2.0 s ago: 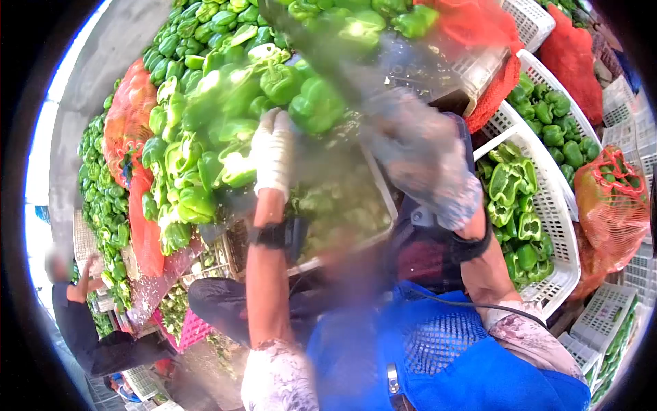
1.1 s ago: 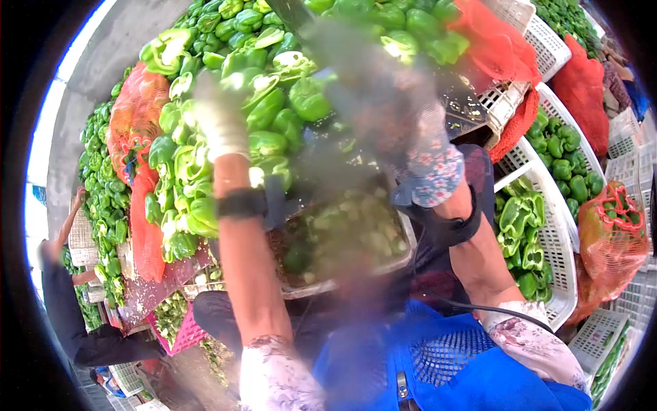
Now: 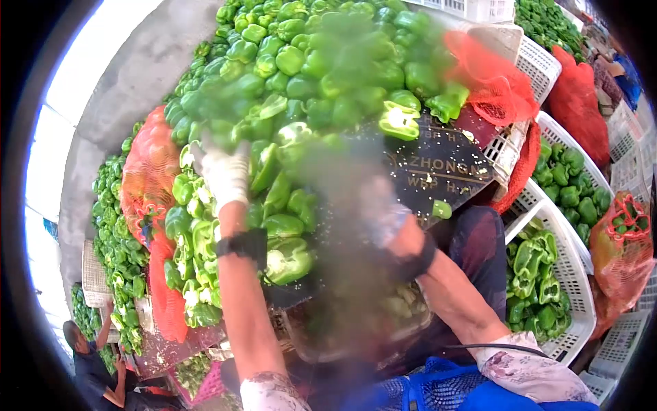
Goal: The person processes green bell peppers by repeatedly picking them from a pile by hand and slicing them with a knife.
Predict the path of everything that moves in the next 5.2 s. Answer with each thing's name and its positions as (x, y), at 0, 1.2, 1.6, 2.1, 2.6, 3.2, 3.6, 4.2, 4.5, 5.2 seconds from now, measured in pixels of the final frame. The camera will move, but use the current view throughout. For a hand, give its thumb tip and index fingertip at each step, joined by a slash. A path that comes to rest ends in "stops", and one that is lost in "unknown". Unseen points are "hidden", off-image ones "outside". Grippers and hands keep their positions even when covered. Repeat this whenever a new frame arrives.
large dark-bladed knife: hidden (354, 35) (362, 72) (396, 53) (408, 49) (381, 108) (400, 74) (373, 39) (356, 28) (357, 53)
large green bell pepper with stem: hidden hidden hidden (365, 127) (365, 127) (389, 147) (406, 180) stops
left hand: (242, 144)/(203, 130) (295, 75)/(298, 87) (310, 90)/(307, 98) (312, 92)/(307, 97) (334, 61)/(336, 71) (334, 90)/(335, 89) (332, 81)/(330, 84) (295, 103)/(299, 85) (269, 82)/(271, 79) unknown
right hand: (328, 182)/(318, 143) (370, 53)/(367, 45) (375, 101)/(362, 70) (437, 77)/(420, 59) (443, 92)/(434, 76) (423, 116)/(406, 90) (424, 103)/(418, 92) (410, 65)/(401, 51) (380, 44)/(374, 44) unknown

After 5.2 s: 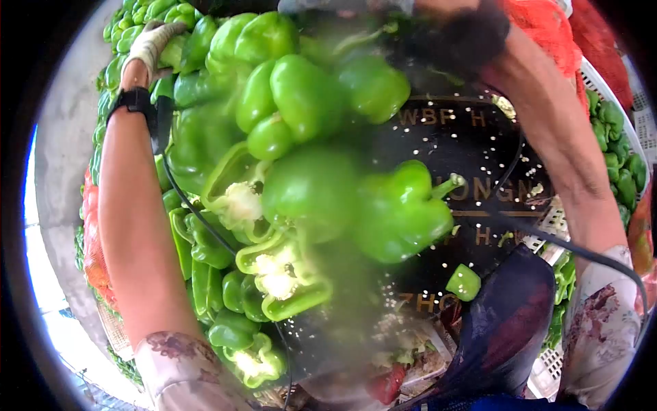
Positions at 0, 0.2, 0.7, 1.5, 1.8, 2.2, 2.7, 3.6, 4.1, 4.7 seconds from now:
large dark-bladed knife: outside (221, 7) hidden outside outside (332, 400) outside (448, 386) (451, 385) (449, 312)
green bell pepper: hidden hidden (134, 309) (317, 362) (319, 335) (310, 344) hidden hidden hidden hidden
green bell pepper: hidden hidden hidden hidden hidden hidden (311, 380) (337, 232) (278, 229) hidden

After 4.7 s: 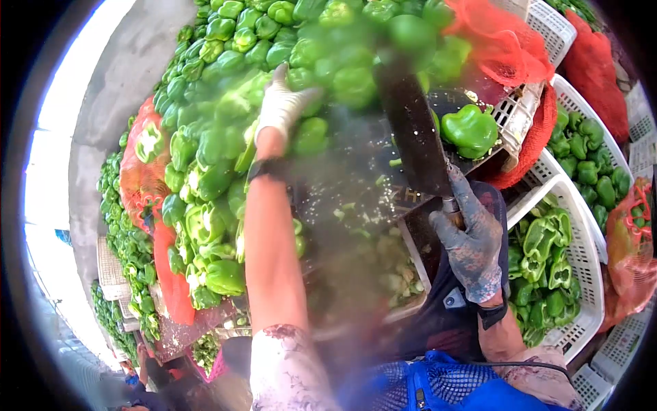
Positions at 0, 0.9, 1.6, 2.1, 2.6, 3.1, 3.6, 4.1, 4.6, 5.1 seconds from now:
large dark-bladed knife: (413, 128) (286, 157) (364, 188) (257, 227) (350, 120) (374, 129) (371, 201) (344, 218) (229, 203) (310, 221)
green bell pepper: (303, 84) (339, 175) (327, 180) hidden hidden hidden hidden hidden hidden hidden
green bell pepper: hidden hidden hidden hidden hidden (274, 111) (345, 181) (341, 195) hidden hidden
left hand: (309, 85)/(278, 67) (332, 171)/(323, 150) (332, 187)/(297, 163) (178, 163)/(168, 165) (292, 90)/(268, 71) (263, 108)/(264, 100) (317, 180)/(319, 180) (314, 192)/(315, 192) (182, 189)/(177, 171) (281, 209)/(249, 191)
right hand: (438, 218)/(451, 166) (390, 248)/(370, 206) (387, 240)/(379, 192) (292, 249)/(257, 214) (390, 194)/(386, 147) (404, 190)/(404, 139) (413, 265)/(413, 224) (400, 252)/(381, 225) (285, 238)/(264, 197) (362, 266)/(347, 227)

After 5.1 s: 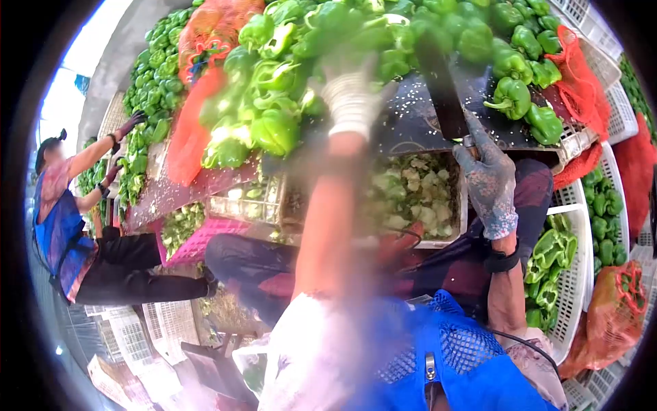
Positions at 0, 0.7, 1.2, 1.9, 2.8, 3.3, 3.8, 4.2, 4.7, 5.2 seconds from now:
large dark-bladed knife: (443, 92) (562, 134) (557, 123) (519, 121) (518, 98) (539, 24) (510, 35) (497, 73) (526, 63) (548, 80)
green bell pepper: (511, 98) (511, 98) (508, 99) (435, 79) hidden hidden hidden hidden hidden hidden
green bell pepper: hidden hidden hidden (568, 99) (524, 66) hidden hidden hidden hidden hidden
green bell pepper: hidden hidden hidden hidden hidden (520, 46) (494, 48) (499, 61) hidden hidden
left hand: (390, 86)/(372, 56) (339, 105)/(315, 76) (501, 126)/(489, 117) (432, 107)/(415, 106) (520, 69)/(489, 49) (457, 12)/(453, 4) (476, 37)/(471, 41) (483, 43)/(472, 38) outside (479, 30)/(482, 17)
right hand: (464, 152)/(471, 112) (552, 162)/(572, 138) (550, 174)/(564, 149) (522, 163)/(535, 131) (518, 124)/(523, 104) (537, 67)/(542, 48) (513, 70)/(515, 60) (502, 102)/(501, 84) (522, 103)/(532, 86) (541, 115)/(555, 98)

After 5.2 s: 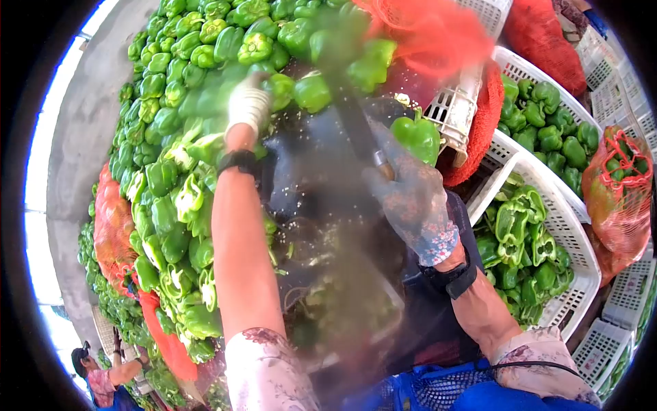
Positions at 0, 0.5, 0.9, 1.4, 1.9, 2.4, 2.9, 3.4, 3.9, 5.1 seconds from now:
large dark-bladed knife: (351, 113) (364, 112) (344, 143) (307, 170) (264, 184) (313, 96) (327, 120) (294, 183) (232, 159) (333, 150)
green bell pepper: (312, 92) (312, 92) (314, 156) (305, 164) (222, 178) hidden hidden hidden hidden hidden
green bell pepper: hidden hidden (255, 119) (255, 119) (244, 106) (234, 95) (303, 155) (302, 159) hidden hidden
left hand: (271, 97)/(266, 74) (279, 88)/(269, 66) (319, 174)/(290, 137) (325, 193)/(284, 156) (233, 177)/(196, 165) (264, 108)/(247, 96) (290, 140)/(284, 130) (286, 167)/(277, 159) (228, 144)/(201, 145) (282, 186)/(238, 154)
right hand: (374, 173)/(379, 125) (383, 170)/(391, 121) (373, 210)/(374, 160) (348, 210)/(349, 204) (295, 231)/(272, 193) (331, 142)/(335, 123) (351, 158)/(348, 116) (344, 212)/(338, 194) (281, 203)/(259, 157) (379, 225)/(376, 172)

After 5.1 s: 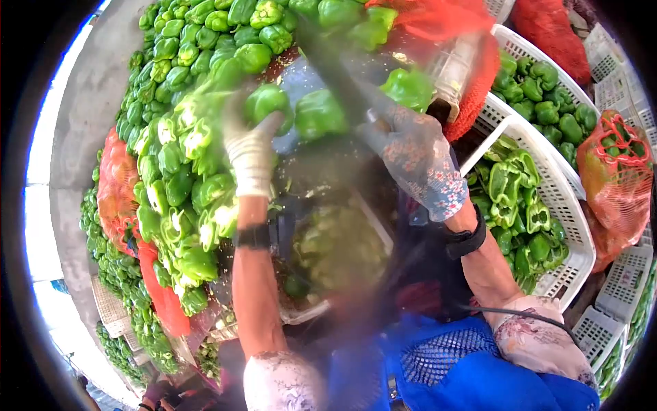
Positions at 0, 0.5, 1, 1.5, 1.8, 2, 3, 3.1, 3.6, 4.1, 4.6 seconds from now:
large dark-bladed knife: (331, 70) (282, 118) (330, 147) (325, 159) (326, 150) (331, 159) hidden hidden (327, 70) (354, 62) (342, 101)
green bell pepper: (268, 107) (264, 184) (264, 184) (264, 184) (264, 184) (264, 184) hidden hidden hidden hidden hidden
green bell pepper: (320, 115) (291, 153) (313, 153) (309, 153) (307, 156) (308, 165) hidden hidden hidden hidden hidden
green bell pepper: hidden hidden hidden hidden hidden hidden (236, 62) (236, 62) (275, 36) (291, 45) (307, 113)
left hand: (286, 115)/(249, 89) (324, 164)/(272, 138) (313, 166)/(282, 139) (312, 164)/(286, 145) (298, 164)/(284, 150) (292, 161)/(284, 148) (274, 179)/(233, 158) (267, 171)/(228, 153) (264, 59)/(255, 37) (307, 66)/(270, 43) (301, 132)/(293, 127)
right hand: (367, 133)/(366, 91) (336, 166)/(331, 142) (375, 209)/(373, 178) (356, 191)/(355, 183) (363, 183)/(358, 170) (371, 190)/(365, 174) (304, 157)/(305, 149) (306, 159)/(302, 148) (359, 125)/(355, 86) (379, 117)/(377, 82) (383, 158)/(379, 126)

